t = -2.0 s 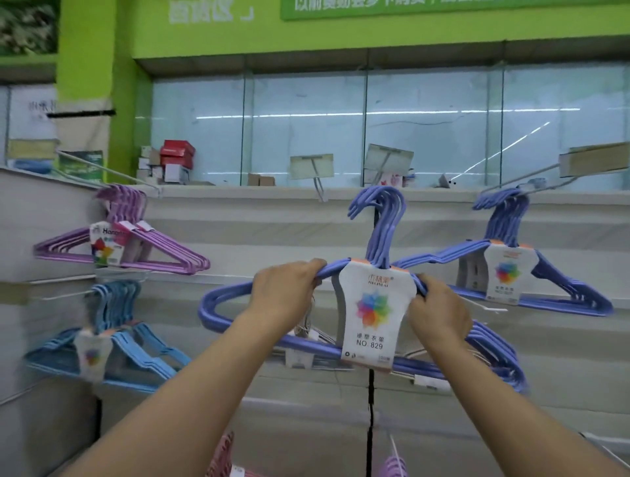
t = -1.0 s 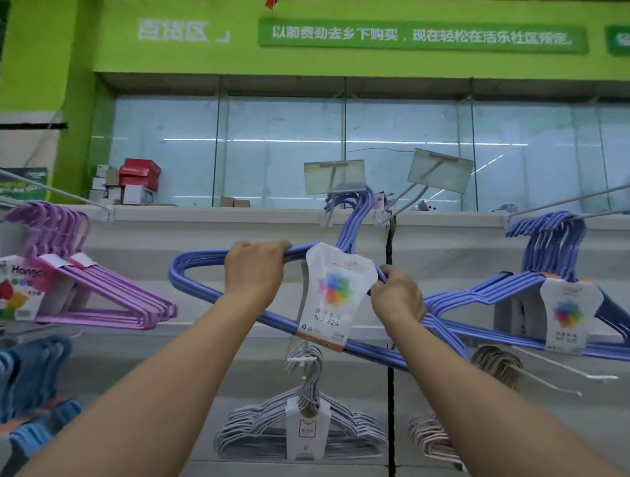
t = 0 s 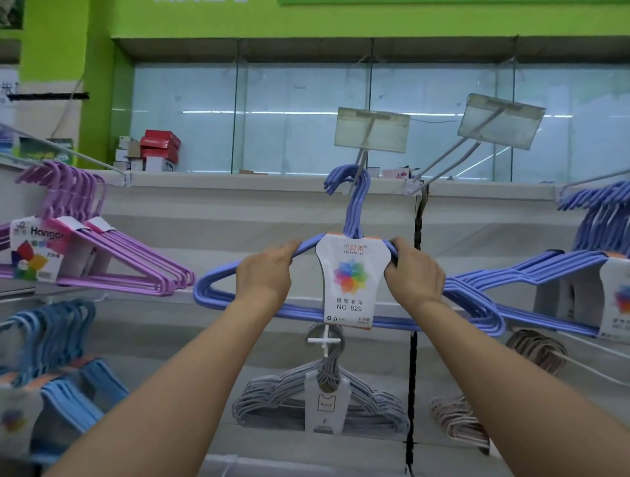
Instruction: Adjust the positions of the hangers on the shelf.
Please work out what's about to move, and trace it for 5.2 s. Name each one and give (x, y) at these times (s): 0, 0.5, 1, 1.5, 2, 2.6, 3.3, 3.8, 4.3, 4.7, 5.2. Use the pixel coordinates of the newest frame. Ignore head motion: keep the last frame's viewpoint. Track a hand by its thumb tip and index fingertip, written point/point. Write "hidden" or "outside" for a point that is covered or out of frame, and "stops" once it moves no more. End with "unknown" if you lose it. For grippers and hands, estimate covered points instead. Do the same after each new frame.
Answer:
gray hanger bundle with white label: (326, 400) (326, 400) (328, 400) (328, 414) (327, 441) outside outside outside outside outside outside
left hand: (279, 253)/(295, 232) (271, 351)/(274, 334) (310, 416)/(306, 354) (306, 392)/(308, 364) (294, 413)/(304, 372) outside/(316, 433) outside outside outside outside outside
right hand: (394, 251)/(392, 249) (367, 382)/(364, 380) (347, 424)/(354, 360) (361, 406)/(356, 384) (368, 431)/(363, 401) outside/(403, 450) outside outside outside outside outside

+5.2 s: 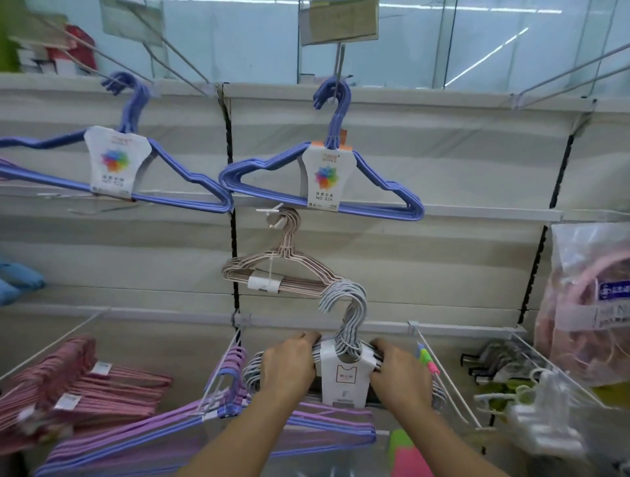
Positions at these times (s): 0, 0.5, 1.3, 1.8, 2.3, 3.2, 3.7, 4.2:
gray hanger bundle with white label: (345, 373) (297, 287) (272, 287) (278, 294) (276, 287) stops
blue hanger bundle with white label: (326, 178) (326, 178) (326, 178) (326, 178) (326, 178) (331, 170) (360, 202) (439, 267)
left hand: (308, 350)/(320, 326) (262, 266)/(271, 264) (243, 273)/(256, 256) (249, 287)/(257, 257) (233, 216)/(241, 202) (241, 152)/(233, 133) (260, 139)/(261, 126) (401, 206)/(397, 167)
right hand: (376, 364)/(366, 344) (327, 286)/(319, 277) (295, 283)/(291, 273) (298, 298)/(301, 268) (344, 189)/(349, 185) (375, 163)/(371, 161) (402, 210)/(405, 208) (494, 284)/(496, 283)

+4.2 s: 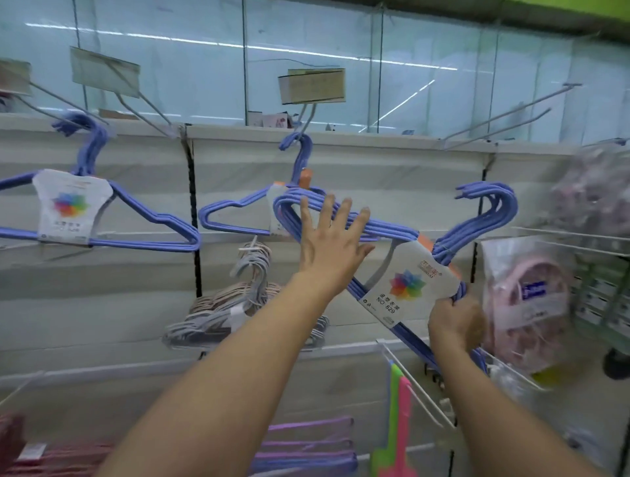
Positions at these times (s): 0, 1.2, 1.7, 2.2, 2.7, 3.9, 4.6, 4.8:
blue hanger bundle with white label: (69, 207) (69, 207) (69, 207) (69, 207) (69, 207) (69, 207) (88, 209) (88, 208)
blue hanger bundle with white label: (406, 285) (33, 445) (54, 374) (60, 347) (55, 335) (90, 343) stops
left hand: (372, 236)/(364, 203) outside outside/(15, 318) (2, 314)/(24, 293) outside/(17, 297) outside (9, 172)/(17, 179) (12, 171)/(21, 179)
right hand: (449, 295)/(450, 294) (100, 405)/(97, 407) (105, 354)/(107, 354) (104, 336)/(104, 332) (89, 331)/(87, 327) (96, 275)/(111, 265) (112, 187)/(126, 209) (110, 186)/(129, 205)

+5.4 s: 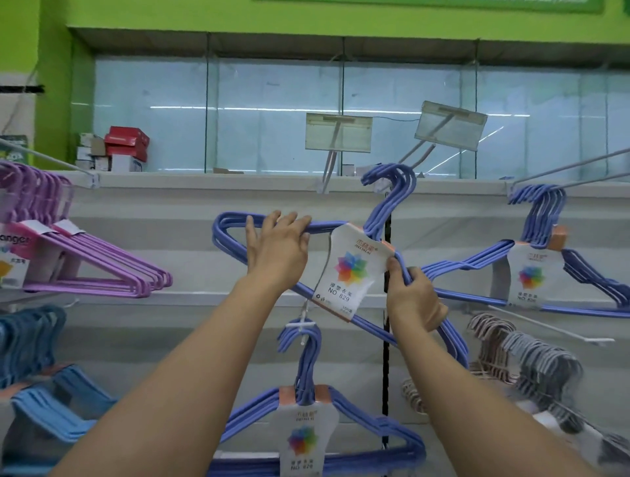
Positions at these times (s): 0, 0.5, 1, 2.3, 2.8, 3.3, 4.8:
blue hanger bundle with white label: (350, 271) (352, 277) (331, 435) (306, 449) (311, 437) (312, 427) (280, 395)
left hand: (303, 226)/(307, 209) (320, 229)/(305, 206) (310, 394)/(274, 376) (272, 413)/(258, 413) (288, 405)/(272, 383) (293, 408)/(280, 380) (491, 254)/(470, 242)
right hand: (399, 256)/(400, 286) (429, 262)/(421, 291) (414, 396)/(420, 434) (344, 412)/(350, 429) (340, 400)/(334, 372) (358, 413)/(352, 374) (572, 259)/(586, 255)

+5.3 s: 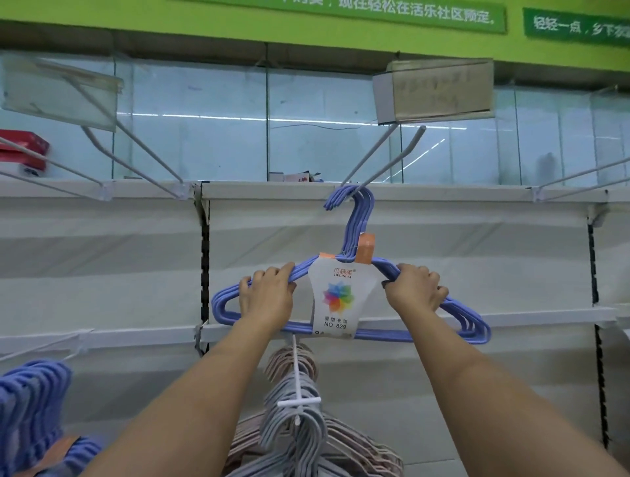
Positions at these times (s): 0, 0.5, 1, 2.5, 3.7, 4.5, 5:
blue hanger bundle with orange tab: (338, 297) (337, 297) (357, 308) outside outside outside outside
left hand: (290, 277)/(290, 259) (277, 264)/(284, 244) (273, 265)/(286, 244) outside outside outside outside
right hand: (392, 278)/(396, 274) (398, 268)/(401, 279) (441, 269)/(447, 286) outside outside outside outside

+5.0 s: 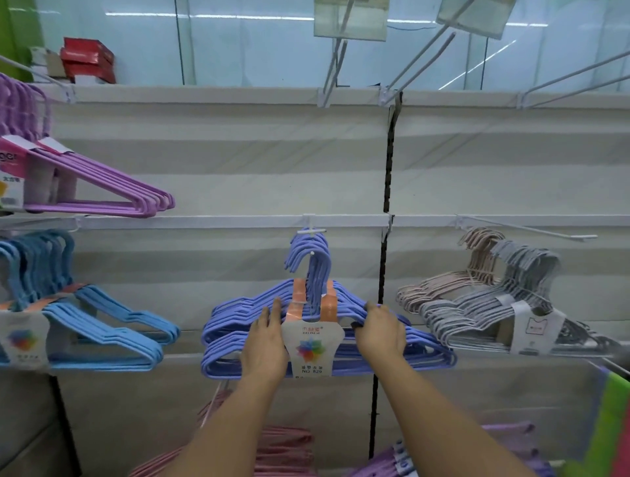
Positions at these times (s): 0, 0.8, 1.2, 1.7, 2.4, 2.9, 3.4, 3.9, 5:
gray hanger bundle with white label: (534, 328) (531, 323) (510, 324) (510, 325) (592, 336) outside outside (616, 147) (566, 164)
blue hanger bundle with orange tab: (311, 349) (290, 346) stops
left hand: (274, 341)/(271, 296) (506, 320)/(480, 297) (516, 307)/(479, 285) (521, 307)/(485, 297) (625, 322)/(570, 312) outside outside/(626, 155) outside/(598, 124) (514, 157)/(501, 148)
right hand: (363, 321)/(366, 307) (583, 315)/(580, 317) (533, 301)/(532, 291) (533, 302)/(535, 299) outside/(618, 307) outside outside outside (597, 170)/(605, 146)

